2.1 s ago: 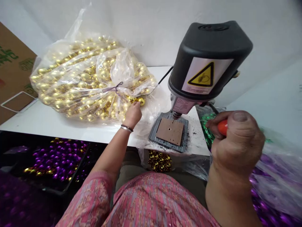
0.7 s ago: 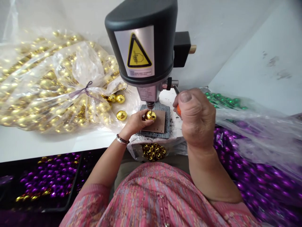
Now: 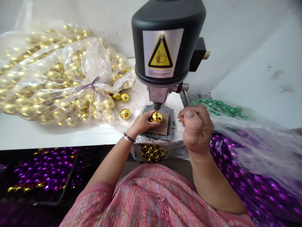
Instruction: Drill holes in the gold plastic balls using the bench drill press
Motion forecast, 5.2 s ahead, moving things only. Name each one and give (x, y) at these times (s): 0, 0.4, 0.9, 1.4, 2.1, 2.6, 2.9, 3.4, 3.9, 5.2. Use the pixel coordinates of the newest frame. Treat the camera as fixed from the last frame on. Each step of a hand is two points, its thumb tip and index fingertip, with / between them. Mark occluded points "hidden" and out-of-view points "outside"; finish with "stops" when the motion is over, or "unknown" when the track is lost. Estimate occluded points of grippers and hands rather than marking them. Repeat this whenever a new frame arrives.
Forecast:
drill press lever with orange knob: (184, 121) (182, 122) (194, 111) (193, 114) (191, 115) (190, 116) (188, 118) (183, 121) (181, 122) (194, 112)
gold plastic ball: (157, 117) (157, 117) (154, 122) hidden hidden hidden hidden hidden hidden hidden
gold plastic ball: (126, 114) (126, 114) (126, 114) (126, 113) (149, 116) (156, 117) (157, 117) (157, 117) (156, 117) hidden
gold plastic ball: hidden hidden hidden hidden (125, 114) (125, 114) (125, 114) (125, 114) (125, 114) (132, 119)
left hand: (159, 123)/(158, 112) (159, 123)/(159, 115) (156, 130)/(156, 119) (128, 115)/(126, 108) (151, 122)/(148, 112) (156, 122)/(156, 114) (158, 122)/(158, 115) (158, 123)/(159, 113) (159, 123)/(159, 115) (134, 117)/(131, 114)
right hand: (188, 112)/(178, 117) (184, 117)/(176, 116) (203, 93)/(186, 109) (200, 99)/(184, 110) (199, 102)/(182, 111) (197, 104)/(182, 112) (193, 108)/(180, 115) (186, 115)/(178, 117) (186, 115)/(178, 116) (198, 100)/(185, 108)

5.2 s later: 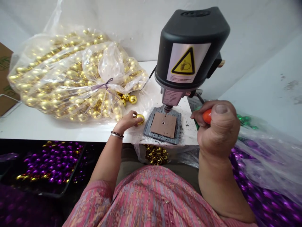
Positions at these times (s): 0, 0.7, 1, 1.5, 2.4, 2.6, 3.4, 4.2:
drill press lever with orange knob: (208, 116) (207, 117) (206, 117) (197, 123) (213, 110) (213, 111) (209, 115) (208, 115)
gold plastic ball: (140, 119) (161, 118) (165, 120) (165, 120) (163, 123) (161, 134) hidden hidden
gold plastic ball: (133, 100) (133, 100) (133, 100) (133, 100) (133, 100) (133, 100) (137, 100) (159, 119)
left hand: (142, 118)/(139, 115) (163, 122)/(161, 115) (165, 125)/(165, 116) (166, 126)/(166, 115) (164, 130)/(163, 116) (162, 143)/(163, 126) (139, 104)/(136, 96) (160, 124)/(159, 115)
right hand: (215, 105)/(198, 112) (214, 107)/(197, 113) (213, 108)/(196, 114) (201, 118)/(191, 120) (223, 98)/(203, 109) (223, 96)/(203, 107) (217, 106)/(199, 112) (217, 106)/(199, 111)

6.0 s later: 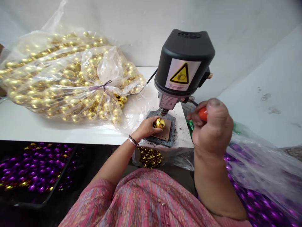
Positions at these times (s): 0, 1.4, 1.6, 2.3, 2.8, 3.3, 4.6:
drill press lever with orange knob: (203, 114) (198, 123) (197, 124) (194, 127) (193, 128) (192, 127) (211, 101)
clear plastic bag of gold balls: (72, 78) (79, 75) (78, 75) (76, 78) (78, 78) stops
gold plastic ball: hidden hidden hidden hidden (126, 125) (128, 125) (157, 121)
left hand: (161, 130)/(161, 121) (74, 101)/(87, 101) (86, 103)/(98, 102) (115, 120)/(115, 119) (121, 125)/(124, 119) (130, 130)/(124, 121) (161, 124)/(156, 121)
right hand: (209, 105)/(192, 114) (200, 111)/(192, 113) unknown

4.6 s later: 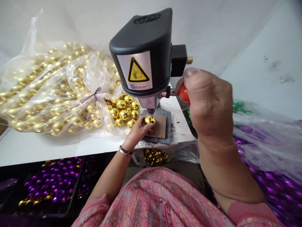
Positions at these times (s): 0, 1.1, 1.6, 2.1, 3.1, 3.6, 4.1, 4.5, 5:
drill press lever with orange knob: (185, 94) (175, 124) (173, 127) (180, 118) (187, 97) (185, 98) (184, 99) (182, 103) (177, 122)
gold plastic ball: hidden (132, 124) (132, 124) (132, 124) (133, 123) (140, 125) (150, 122) (154, 121) (154, 121)
left hand: (154, 123)/(150, 120) (156, 126)/(154, 118) (156, 127)/(154, 118) (155, 128)/(152, 122) (132, 128)/(133, 118) (141, 126)/(143, 123) (152, 125)/(151, 119) (156, 126)/(155, 116) (157, 126)/(156, 119)
right hand: (187, 69)/(178, 100) (173, 118)/(169, 122) (172, 123)/(168, 122) (180, 105)/(175, 115) (190, 76)/(181, 99) (188, 75)/(180, 102) (186, 76)/(177, 101) (182, 86)/(176, 108) (173, 117)/(171, 124)

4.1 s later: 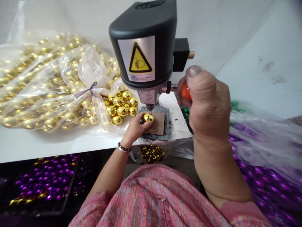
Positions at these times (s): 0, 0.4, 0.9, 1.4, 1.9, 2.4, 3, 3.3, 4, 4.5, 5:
drill press lever with orange knob: (187, 92) (184, 97) (177, 117) (172, 121) (183, 107) (183, 111) (180, 112) (179, 112) (179, 114) (175, 121) (171, 122)
gold plastic ball: (148, 119) (152, 118) (152, 118) (153, 118) (149, 128) hidden hidden hidden hidden hidden hidden
gold plastic ball: hidden hidden hidden hidden hidden (124, 113) (138, 120) (145, 119) (153, 118) stops
left hand: (151, 122)/(149, 116) (154, 123)/(153, 113) (155, 123)/(154, 115) (154, 124)/(153, 116) (152, 136)/(151, 124) (124, 117)/(122, 109) (140, 126)/(135, 115) (146, 124)/(145, 114) (153, 125)/(153, 114) (154, 125)/(154, 118) (155, 125)/(154, 118)
right hand: (191, 66)/(179, 95) (185, 78)/(178, 102) (174, 113)/(170, 119) (172, 120)/(167, 118) (185, 91)/(176, 104) (183, 100)/(173, 108) (181, 103)/(173, 110) (180, 104)/(172, 110) (181, 105)/(171, 112) (175, 116)/(170, 118) (173, 120)/(167, 118)

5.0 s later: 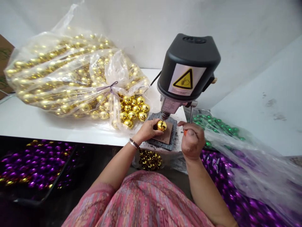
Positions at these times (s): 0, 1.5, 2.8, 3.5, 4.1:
drill press lever with orange knob: (185, 132) (204, 127) (199, 127) (193, 131) (193, 131)
gold plastic ball: hidden (144, 118) (162, 126) stops
left hand: (162, 132)/(163, 126) (145, 121)/(144, 113) (163, 133)/(163, 121) stops
right hand: (188, 130)/(182, 128) (207, 117)/(194, 123) (203, 121)/(190, 123) (196, 126)/(187, 128) (195, 126)/(187, 128)

